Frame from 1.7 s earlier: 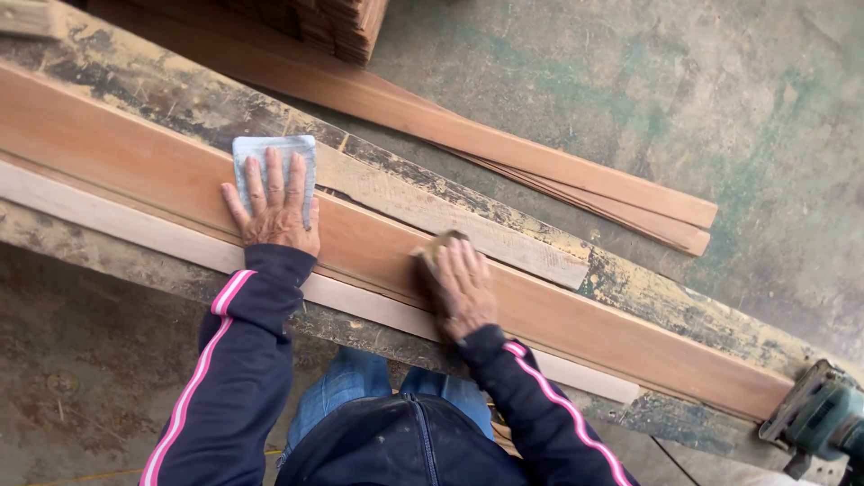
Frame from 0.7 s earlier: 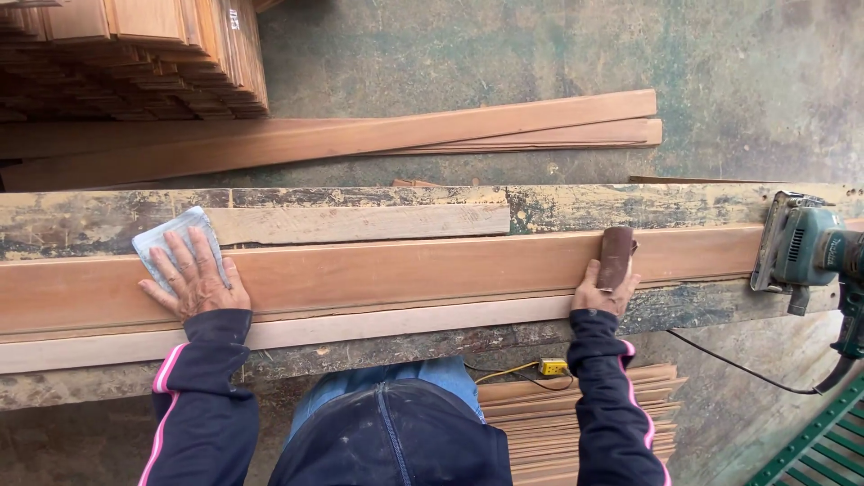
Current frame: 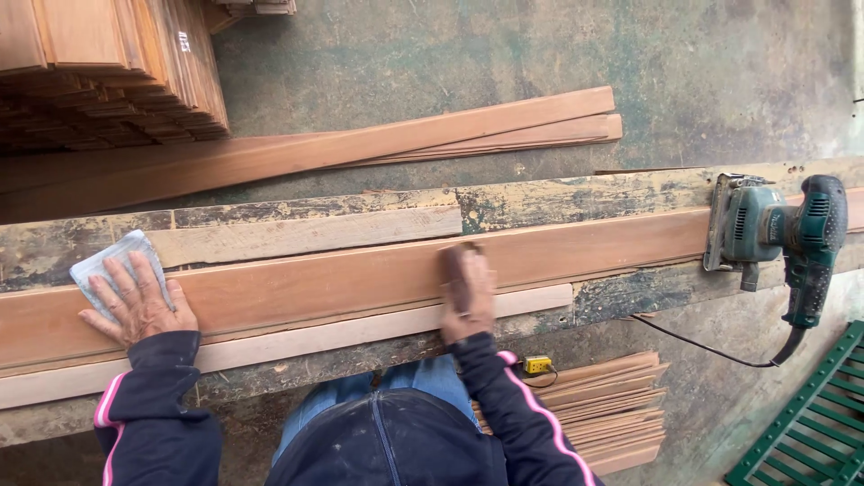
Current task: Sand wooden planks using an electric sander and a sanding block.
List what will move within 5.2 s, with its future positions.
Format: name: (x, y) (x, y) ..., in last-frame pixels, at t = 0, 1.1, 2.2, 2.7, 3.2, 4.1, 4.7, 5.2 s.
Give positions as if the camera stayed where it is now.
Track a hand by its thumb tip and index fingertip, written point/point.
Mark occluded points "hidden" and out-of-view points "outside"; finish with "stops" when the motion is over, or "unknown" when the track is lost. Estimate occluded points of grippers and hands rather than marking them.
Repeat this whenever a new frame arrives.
folded light blue-white sanding pad: (121, 274) (566, 245) (454, 274) (183, 463) outside outside outside outside
folded brown sandpaper: (460, 274) (692, 239) (513, 272) (438, 284) (9, 344) (200, 319) outside (264, 286)
left hand: (177, 284)/(134, 253) (589, 274)/(584, 234) (470, 293)/(460, 257) (203, 473)/(158, 470) outside outside outside outside
right hand: (449, 288)/(468, 255) (677, 241)/(680, 240) (510, 301)/(506, 266) (448, 298)/(422, 278) (71, 355)/outside (252, 327)/(173, 318) (6, 370)/outside (235, 291)/(262, 293)

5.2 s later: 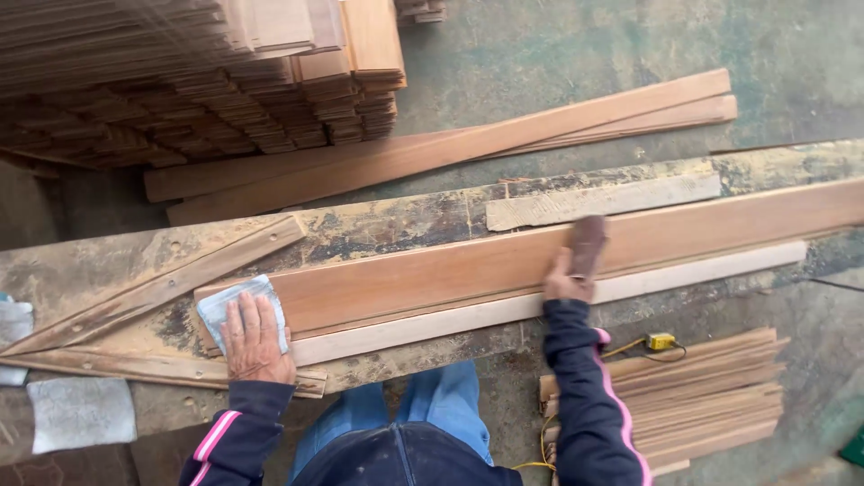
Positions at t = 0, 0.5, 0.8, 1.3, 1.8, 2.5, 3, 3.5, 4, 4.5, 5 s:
folded brown sandpaper: (586, 246) (602, 244) (443, 295) (547, 281) (623, 265) (596, 283) (576, 279) (567, 281) (442, 292) (461, 293) (521, 279)
left hand: (289, 331)/(266, 299) (285, 330)/(264, 295) (290, 327)/(267, 295) (292, 327)/(272, 294) (295, 320)/(269, 291) (295, 317)/(265, 293) (296, 315)/(262, 294) (299, 315)/(263, 293) (302, 314)/(260, 295) (295, 330)/(266, 293) (293, 320)/(251, 299)
right hand: (565, 251)/(572, 254) (583, 249)/(603, 250) (438, 314)/(448, 281) (531, 290)/(558, 264) (602, 268)/(637, 250) (594, 303)/(595, 274) (586, 300)/(579, 273) (576, 310)/(573, 274) (458, 326)/(434, 284) (491, 319)/(446, 287) (549, 290)/(511, 281)

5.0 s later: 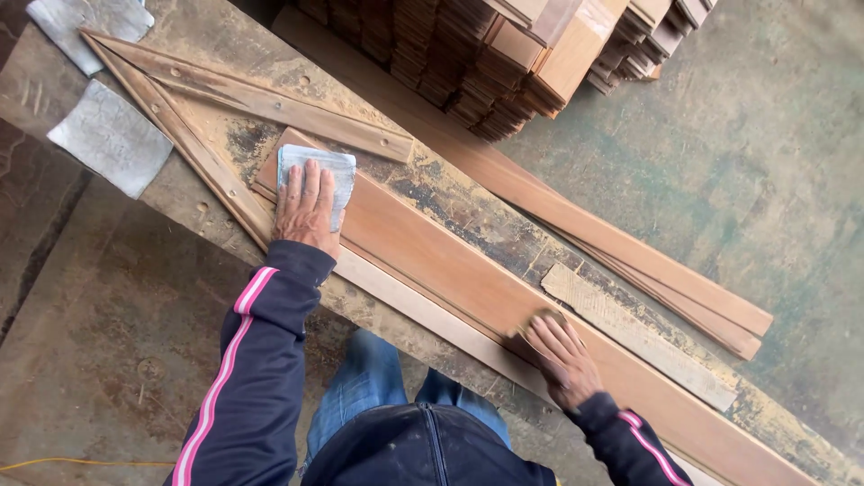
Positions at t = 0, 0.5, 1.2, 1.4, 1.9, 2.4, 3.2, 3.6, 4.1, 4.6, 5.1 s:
folded light blue-white sanding pad: (316, 182) (312, 183) (292, 164) (289, 160) (291, 161) (288, 160) (289, 159) (287, 162) (287, 160) (287, 161) (280, 166)
folded brown sandpaper: (539, 337) (439, 252) (403, 239) (466, 300) (410, 269) (351, 226) (464, 299) (348, 224) (413, 262) (513, 306) (519, 311)
left hand: (339, 214)/(324, 169) (341, 210)/(319, 169) (310, 204)/(299, 155) (300, 197)/(298, 153) (303, 190)/(299, 155) (304, 192)/(298, 154) (307, 189)/(300, 152) (306, 191)/(298, 151) (307, 192)/(298, 153) (306, 194)/(298, 154) (300, 197)/(295, 155)
right hand: (551, 365)/(531, 333) (456, 278)/(426, 243) (418, 274)/(383, 234) (470, 322)/(445, 285) (424, 298)/(396, 260) (355, 255)/(339, 219) (463, 329)/(452, 290) (361, 257)/(339, 219) (423, 296)/(398, 253) (519, 335)/(503, 292) (506, 336)/(514, 295)

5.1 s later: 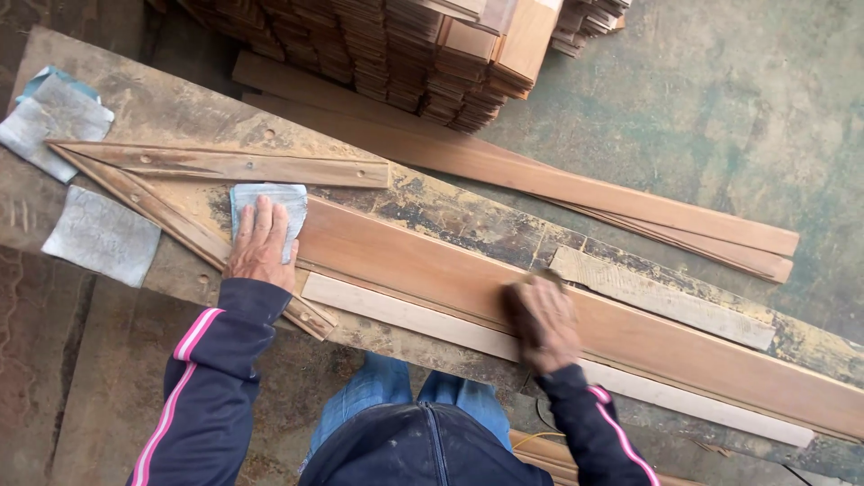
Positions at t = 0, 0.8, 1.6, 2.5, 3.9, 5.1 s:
folded light blue-white sanding pad: (267, 220) (270, 216) (268, 214) (366, 265) (386, 269) (384, 271)
folded brown sandpaper: (535, 302) (626, 369) (461, 300) (523, 311) (528, 320) (512, 283)
left hand: (294, 245)/(279, 205) (299, 243)/(282, 204) (297, 245)/(278, 205) (397, 283)/(373, 249) (411, 282)/(393, 256) (412, 284)/(391, 256)
right hand: (528, 329)/(525, 289) (601, 372)/(620, 353) (457, 336)/(460, 291) (538, 340)/(512, 307) (539, 345)/(516, 316) (529, 311)/(508, 282)

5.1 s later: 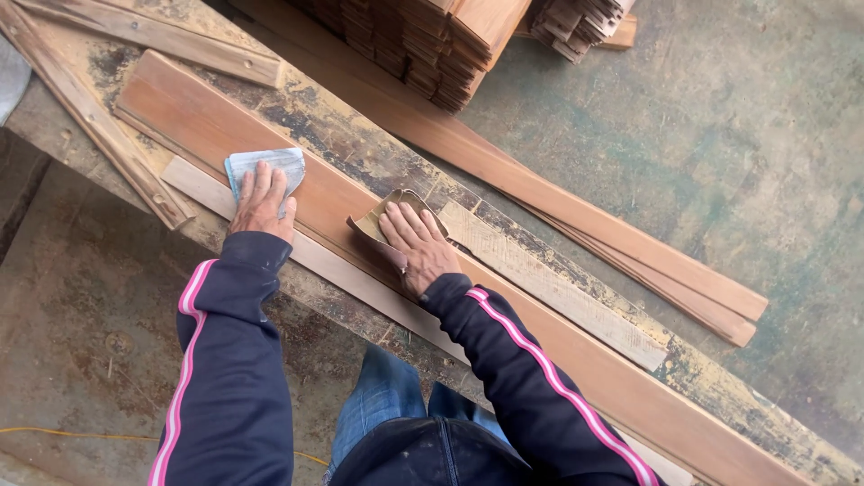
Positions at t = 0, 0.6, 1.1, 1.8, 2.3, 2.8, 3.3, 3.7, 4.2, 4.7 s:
folded light blue-white sanding pad: (265, 180) (266, 176) (322, 215) (319, 202) (328, 199) (329, 197) (352, 214) (412, 245) (381, 239) (381, 238)
folded brown sandpaper: (393, 225) (437, 272) (485, 328) (507, 300) (691, 434) (600, 389) (529, 331) (656, 404) (602, 362) (522, 300)
left hand: (293, 202)/(279, 168) (299, 202)/(281, 166) (351, 240)/(334, 201) (346, 230)/(330, 191) (357, 231)/(337, 189) (355, 232)/(336, 191) (384, 241)/(355, 205) (444, 268)/(417, 236) (410, 262)/(388, 223) (415, 266)/(390, 227)
right hand: (404, 259)/(389, 222) (445, 307)/(432, 262) (492, 361)/(472, 317) (501, 325)/(497, 289) (653, 428)/(678, 410) (575, 391)/(607, 372) (526, 361)/(538, 324) (659, 432)/(650, 394) (608, 381)/(586, 351) (533, 328)/(510, 297)

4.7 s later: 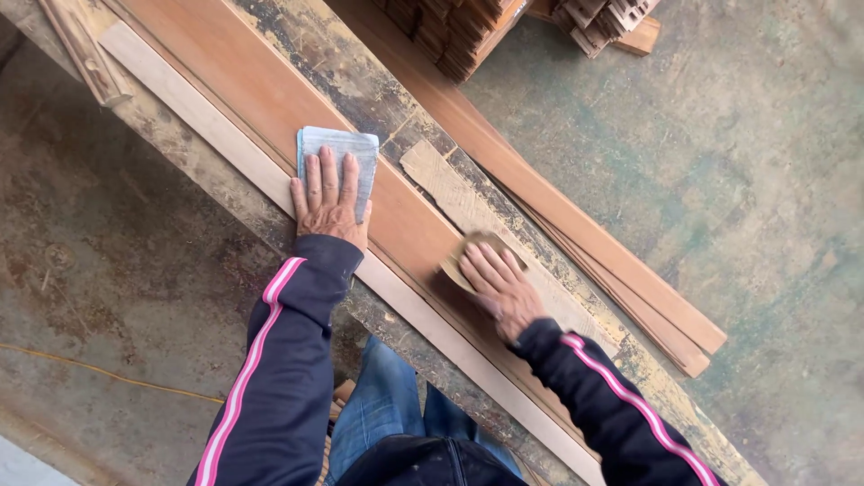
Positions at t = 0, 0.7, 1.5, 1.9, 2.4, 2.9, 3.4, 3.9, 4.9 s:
folded light blue-white sanding pad: (337, 166) (337, 160) (339, 154) (336, 153) (341, 158) (337, 150) stops
folded brown sandpaper: (475, 263) (539, 333) (636, 439) (507, 347) (573, 414) (558, 394) (551, 394) (539, 370) (499, 299)
right hand: (481, 295)/(463, 257) (549, 372)/(527, 324) (608, 436)/(633, 414) (495, 391)/(500, 337) (555, 423)/(572, 391) (558, 414)/(555, 381) (542, 407)/(547, 377) (537, 396)/(541, 360) (499, 333)/(506, 290)

